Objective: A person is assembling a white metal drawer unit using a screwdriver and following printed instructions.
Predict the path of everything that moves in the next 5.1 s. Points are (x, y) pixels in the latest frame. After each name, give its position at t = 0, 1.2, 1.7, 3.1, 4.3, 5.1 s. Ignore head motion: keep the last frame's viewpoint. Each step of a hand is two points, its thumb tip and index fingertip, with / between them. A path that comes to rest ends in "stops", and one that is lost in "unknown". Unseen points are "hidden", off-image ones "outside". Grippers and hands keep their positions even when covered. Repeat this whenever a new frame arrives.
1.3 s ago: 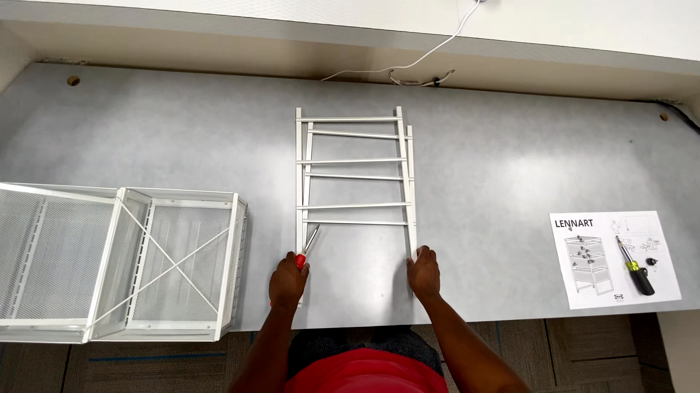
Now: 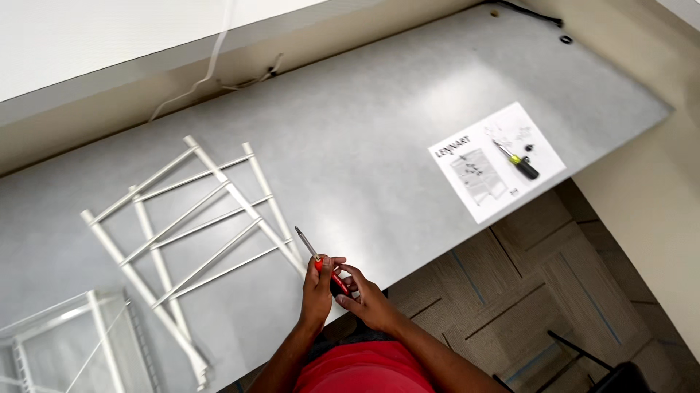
red and black screwdriver: (326, 272) (451, 181) (460, 184) stops
left hand: (326, 259)/(337, 262) (360, 299)/(361, 299) (344, 265)/(346, 260) (195, 286)/(194, 271) (202, 316)/(189, 309) (187, 349)/(175, 353)
right hand: (338, 295)/(337, 267) (453, 201)/(464, 187) (404, 220)/(399, 214) (475, 165)/(466, 159) (425, 190)/(408, 179) (361, 247)/(347, 237)

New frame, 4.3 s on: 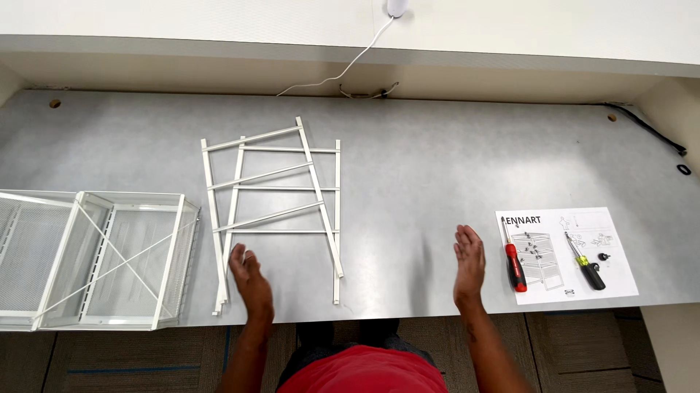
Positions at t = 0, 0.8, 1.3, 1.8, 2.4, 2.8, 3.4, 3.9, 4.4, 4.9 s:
white metal ladder-shaped side frame: (269, 201) (269, 201) (272, 201) (274, 202) (283, 209) (350, 211) (413, 214) (407, 214) stops
left hand: (248, 253)/(240, 244) (219, 279)/(208, 278) (227, 288)/(222, 285) (226, 286)/(218, 281) (228, 293)/(224, 291) (300, 294)/(301, 295) (372, 288)/(363, 284) (369, 294)/(358, 274) (369, 296)/(358, 275) (372, 311)/(363, 291)
right hand: (478, 241)/(465, 226) (396, 264)/(388, 251) (370, 287)/(365, 277) (347, 299)/(347, 289) (353, 276)/(355, 263) (421, 285)/(415, 277) (478, 279)/(476, 273) (470, 279)/(473, 264) (470, 285)/(469, 268) (476, 277)/(477, 267)

